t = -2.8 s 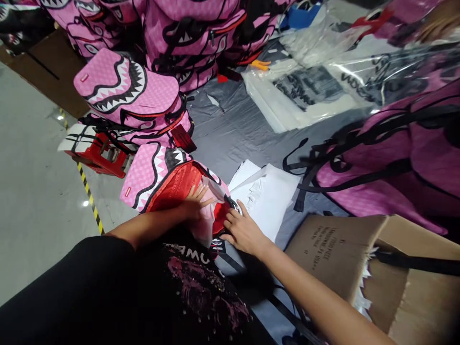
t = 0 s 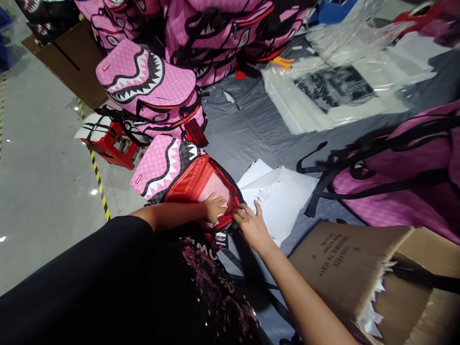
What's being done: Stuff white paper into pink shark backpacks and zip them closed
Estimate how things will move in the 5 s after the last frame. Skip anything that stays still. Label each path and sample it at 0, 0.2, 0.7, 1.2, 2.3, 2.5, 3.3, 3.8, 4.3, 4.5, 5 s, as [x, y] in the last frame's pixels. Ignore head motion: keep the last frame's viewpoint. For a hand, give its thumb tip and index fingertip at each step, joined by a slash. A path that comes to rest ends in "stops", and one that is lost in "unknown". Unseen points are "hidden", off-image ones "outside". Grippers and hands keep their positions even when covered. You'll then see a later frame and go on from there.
pink shark backpack with red lining: [187, 184] [187, 184] [186, 186] [184, 193] [182, 186] [182, 180] [188, 186] [190, 185] [184, 192] [144, 195] [179, 201]
left hand: [216, 222]/[225, 210] [213, 226]/[225, 209] [211, 223]/[228, 210] [188, 193]/[194, 182] [149, 176]/[145, 155] [149, 175]/[144, 154] [153, 180]/[150, 159] [154, 180]/[150, 159] [153, 161]/[158, 147] [140, 198]/[163, 148] [116, 173]/[145, 168]
right hand: [240, 219]/[233, 219] [240, 220]/[233, 219] [240, 219]/[232, 216] [245, 217]/[250, 204] [186, 207]/[188, 209] [187, 211]/[188, 210] [194, 227]/[202, 228] [179, 220]/[178, 219] [241, 251]/[245, 246] [124, 228]/[138, 229] [250, 134]/[265, 148]

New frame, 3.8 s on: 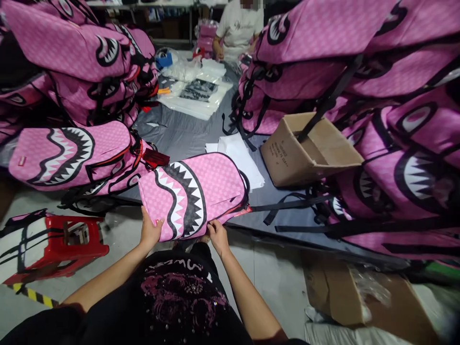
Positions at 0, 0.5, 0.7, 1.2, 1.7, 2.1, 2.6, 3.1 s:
pink shark backpack with red lining: [193, 195] [203, 193] [212, 184] [220, 183] [197, 172] [188, 159] [178, 164] [165, 165]
left hand: [163, 219]/[142, 207] [152, 201]/[143, 189] [201, 201]/[179, 162] [182, 187]/[186, 178] [169, 134]/[164, 156] [154, 121]/[152, 144] [167, 121]/[164, 116] [157, 127]/[152, 133]
right hand: [210, 226]/[208, 229] [269, 179]/[266, 179] [244, 182]/[241, 188] [215, 121]/[226, 124] [205, 132]/[215, 137] [216, 97]/[212, 109] [201, 99]/[203, 110] [183, 130]/[199, 144]

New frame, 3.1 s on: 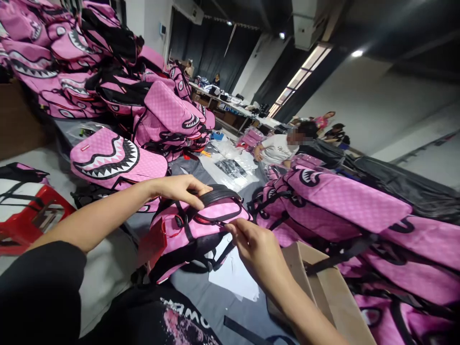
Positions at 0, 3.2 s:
pink shark backpack with red lining: [193, 233] [235, 188]
left hand: [211, 210]/[202, 206] [207, 186]/[203, 174]
right hand: [227, 223]/[231, 238] [221, 212]/[217, 212]

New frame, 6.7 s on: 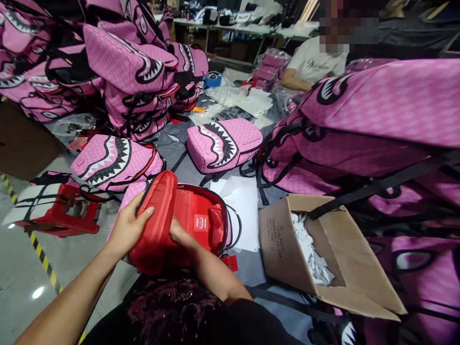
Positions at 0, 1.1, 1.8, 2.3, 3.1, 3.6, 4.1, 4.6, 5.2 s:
pink shark backpack with red lining: [175, 222] [162, 223] [159, 224] [157, 222] [156, 225] [156, 223] [144, 226] [145, 222] [145, 220]
thin white paper sheet: [241, 211] [241, 208] [243, 202] [246, 206] [246, 207] [239, 209] [181, 218] [195, 223] [196, 221]
left hand: [153, 207]/[149, 192] [154, 207]/[144, 197] [153, 208]/[144, 199] [154, 208]/[149, 195] [153, 212]/[148, 198] [151, 212]/[150, 197] [142, 215]/[144, 198] stops
right hand: [166, 206]/[165, 203] [256, 204]/[256, 205] [253, 198]/[254, 201] [254, 196]/[253, 189] [251, 199]/[250, 182] [241, 204]/[237, 186] [173, 221]/[171, 209] [181, 231]/[182, 210] [187, 238]/[181, 210]

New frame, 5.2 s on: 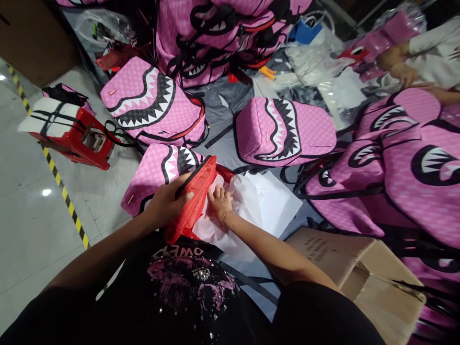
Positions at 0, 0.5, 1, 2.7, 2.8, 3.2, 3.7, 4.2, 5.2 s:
pink shark backpack with red lining: [178, 192] [181, 189] [183, 189] [196, 196] [197, 197] [191, 195] [187, 193] [191, 192] [195, 193]
thin white paper sheet: [229, 211] [224, 207] [227, 202] [227, 201] [227, 202] [226, 201] [222, 202] [222, 201] [224, 196]
left hand: [190, 194]/[194, 173] [191, 194]/[195, 174] [194, 195]/[198, 175] [179, 194]/[191, 188] [184, 195]/[192, 193] [219, 201]/[222, 188] [213, 204]/[215, 188] [215, 203]/[216, 190] [232, 208]/[233, 197]
right hand: [207, 218]/[209, 189] [203, 196]/[207, 176] [205, 214]/[202, 197] [224, 212]/[221, 201] [239, 209]/[233, 201] [245, 206]/[239, 200] [235, 206]/[233, 203] [254, 209]/[250, 210] [252, 208]/[249, 210]

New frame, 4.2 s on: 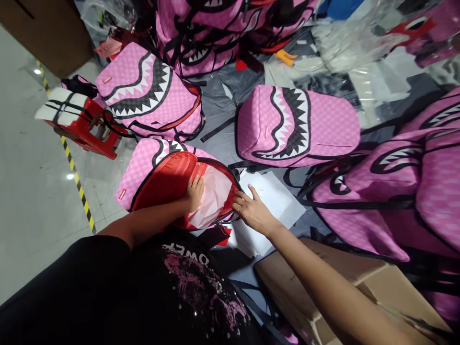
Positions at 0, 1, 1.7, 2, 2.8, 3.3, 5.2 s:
pink shark backpack with red lining: [178, 185] [182, 186] [181, 185] [181, 184] [174, 193] [177, 189] [186, 197]
thin white paper sheet: [211, 196] [213, 192] [212, 190] [213, 186] hidden hidden hidden
left hand: [204, 199]/[206, 185] [220, 205]/[223, 193] [224, 200]/[227, 183] [230, 193]/[235, 183] [201, 184]/[205, 161] [156, 166]/[153, 143] [150, 160]/[143, 136]
right hand: [239, 208]/[236, 209] [238, 206]/[235, 209] [238, 205]/[233, 207] [238, 206]/[230, 203] [233, 252]/[239, 245] [186, 220]/[187, 222] unknown

